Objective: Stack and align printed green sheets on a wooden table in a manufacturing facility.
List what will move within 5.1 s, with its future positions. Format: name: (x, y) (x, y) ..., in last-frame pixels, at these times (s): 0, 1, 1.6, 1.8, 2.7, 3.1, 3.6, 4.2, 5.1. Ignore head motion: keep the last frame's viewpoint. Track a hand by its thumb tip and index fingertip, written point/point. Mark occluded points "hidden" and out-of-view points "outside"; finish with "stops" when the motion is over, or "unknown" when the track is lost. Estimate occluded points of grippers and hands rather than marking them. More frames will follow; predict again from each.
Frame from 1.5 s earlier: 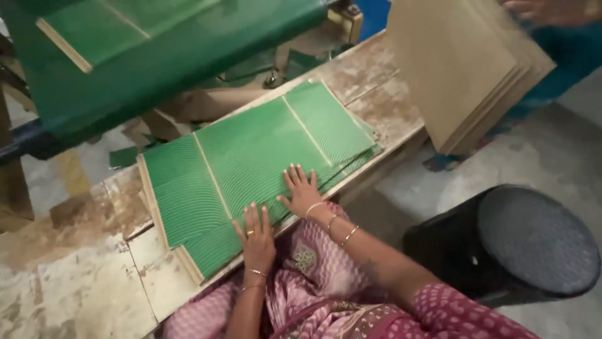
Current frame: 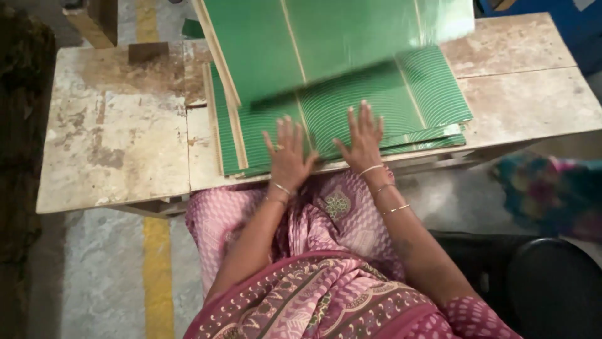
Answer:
stack of green printed sheets: (339, 118) (346, 130) (353, 96) (358, 112) (359, 122) (352, 103) (356, 116) (351, 105) (355, 103)
left hand: (318, 150)/(296, 121) (247, 123)/(208, 117) (314, 170)/(299, 142) (327, 176)/(300, 128) (329, 176)/(310, 131) (330, 172)/(308, 141) (333, 171)/(311, 134) (333, 169)/(314, 139) (333, 165)/(312, 136)
right hand: (334, 138)/(353, 106) (342, 126)/(366, 98) (364, 113)/(398, 92) (419, 123)/(449, 141) (420, 123)/(445, 133) stops

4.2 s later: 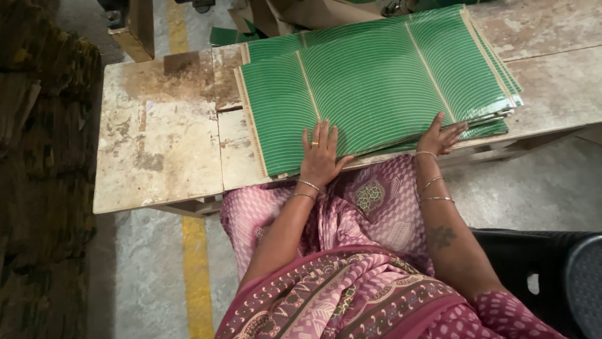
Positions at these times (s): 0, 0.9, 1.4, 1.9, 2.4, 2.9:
stack of green printed sheets: (372, 94) (375, 92) (384, 87) (380, 89) (380, 85) (379, 93)

